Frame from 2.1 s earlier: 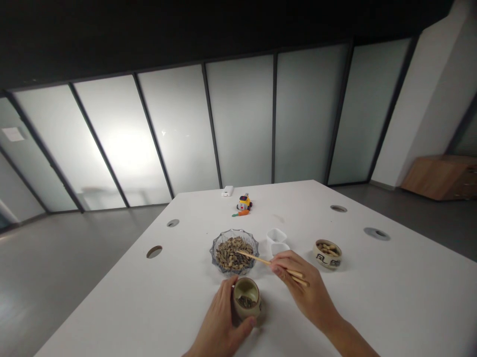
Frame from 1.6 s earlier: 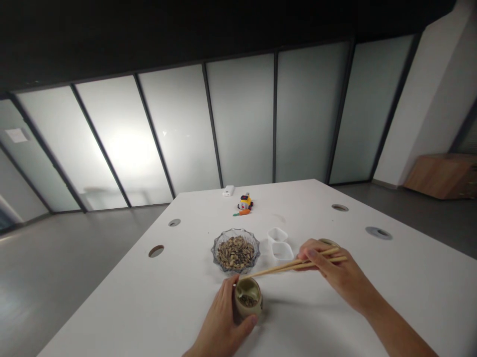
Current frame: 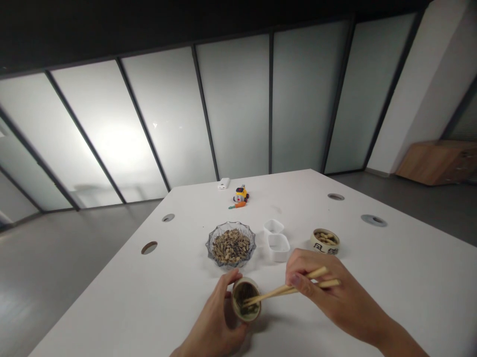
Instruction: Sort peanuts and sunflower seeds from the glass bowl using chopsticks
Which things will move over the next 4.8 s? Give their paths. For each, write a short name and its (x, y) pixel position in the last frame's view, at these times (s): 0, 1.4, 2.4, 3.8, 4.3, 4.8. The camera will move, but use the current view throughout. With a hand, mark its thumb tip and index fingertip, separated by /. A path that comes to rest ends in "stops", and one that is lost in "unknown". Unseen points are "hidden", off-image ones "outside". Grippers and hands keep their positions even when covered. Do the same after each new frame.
pair of wooden chopsticks: (291, 289) (289, 249) (268, 256) (257, 231) (251, 230) (258, 226)
right hand: (285, 270)/(294, 292) (296, 239)/(293, 251) (267, 254)/(266, 261) (256, 219)/(258, 230) (245, 223)/(246, 234) (255, 217)/(256, 228)

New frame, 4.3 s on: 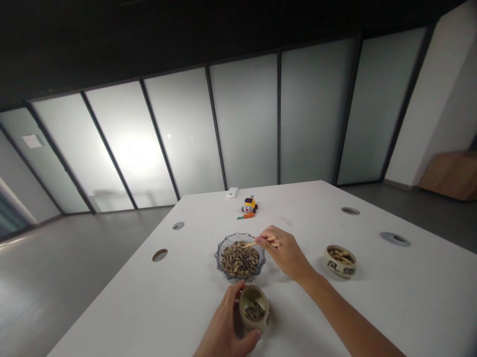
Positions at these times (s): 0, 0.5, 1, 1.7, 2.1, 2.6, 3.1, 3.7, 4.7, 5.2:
pair of wooden chopsticks: (261, 243) (269, 240) (273, 240) (285, 272) (282, 257) (270, 241) (264, 247) (270, 241) (277, 241) (271, 245)
right hand: (256, 236)/(256, 247) (265, 231)/(266, 242) (270, 227)/(272, 237) (273, 258)/(281, 266) (277, 237)/(283, 251) (265, 232)/(266, 244) (259, 238)/(259, 250) (267, 230)/(268, 241) (272, 229)/(276, 242) (263, 238)/(265, 250)

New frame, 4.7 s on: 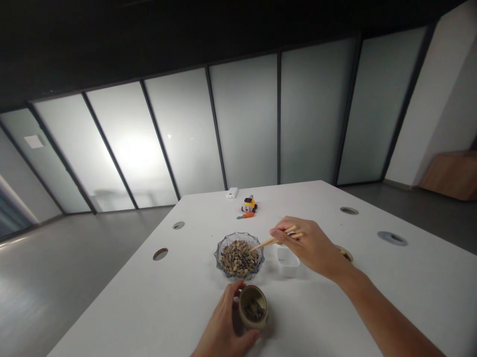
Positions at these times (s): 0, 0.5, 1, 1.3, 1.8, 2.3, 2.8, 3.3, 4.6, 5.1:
pair of wooden chopsticks: (274, 240) (269, 243) (267, 246) (268, 242) (293, 256) (288, 235) (268, 247) (268, 248) (280, 225) (285, 256)
right hand: (270, 228)/(273, 241) (260, 237)/(263, 249) (257, 242)/(259, 252) (265, 232)/(267, 244) (289, 240)/(295, 254) (281, 223)/(284, 237) (259, 241)/(262, 253) (261, 240)/(262, 251) (294, 207)/(294, 218) (285, 231)/(289, 243)

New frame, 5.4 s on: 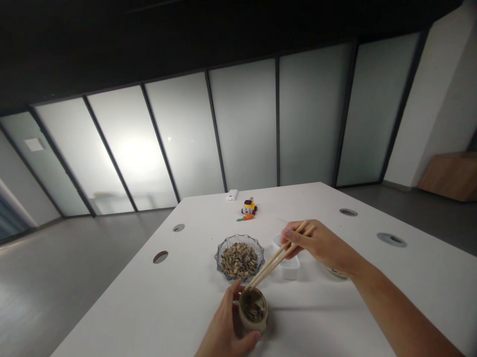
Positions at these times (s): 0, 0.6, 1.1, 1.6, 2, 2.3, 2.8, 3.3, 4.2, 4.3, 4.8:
pair of wooden chopsticks: (278, 257) (261, 249) (261, 252) (286, 262) (293, 266) (295, 265) (296, 279) (303, 271) (269, 244) (270, 244) (273, 240)
glass bowl of sunflower seeds and peanuts: (239, 259) (239, 259) (239, 259) (245, 257) (249, 256) stops
left hand: (251, 338)/(241, 284) (252, 335)/(246, 290) (250, 320)/(241, 291) unknown
right hand: (278, 235)/(282, 247) (258, 240)/(259, 253) (259, 243)/(262, 257) (296, 252)/(290, 259) (302, 258)/(296, 266) (304, 255)/(297, 264) (309, 255)/(307, 273) (318, 251)/(312, 267) (268, 230)/(269, 242) (268, 231)/(269, 243) (272, 226)/(275, 237)

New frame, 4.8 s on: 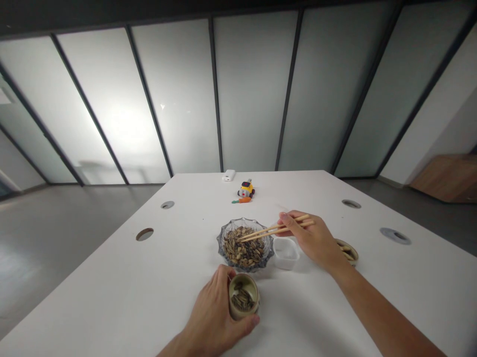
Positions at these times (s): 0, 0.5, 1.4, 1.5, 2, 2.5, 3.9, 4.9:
pair of wooden chopsticks: (276, 229) (286, 246) (266, 240) (265, 239) (268, 239) (290, 236) (267, 241) (285, 247)
right hand: (278, 213)/(277, 226) (294, 214)/(296, 233) (264, 227)/(266, 241) (263, 228)/(265, 242) (267, 225)/(268, 240) (302, 208)/(298, 227) (263, 228)/(264, 242) (286, 220)/(289, 245)

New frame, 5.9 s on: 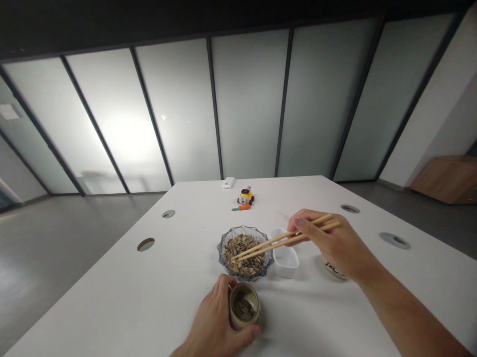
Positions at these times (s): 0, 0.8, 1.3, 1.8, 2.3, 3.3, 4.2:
pair of wooden chopsticks: (284, 240) (262, 246) (265, 245) (288, 235) (279, 238) (274, 235) (270, 239)
right hand: (289, 219)/(288, 238) (260, 234)/(263, 248) (265, 231)/(266, 247) (294, 213)/(293, 234) (279, 223)/(280, 240) (277, 222)/(277, 235) (271, 227)/(271, 237)

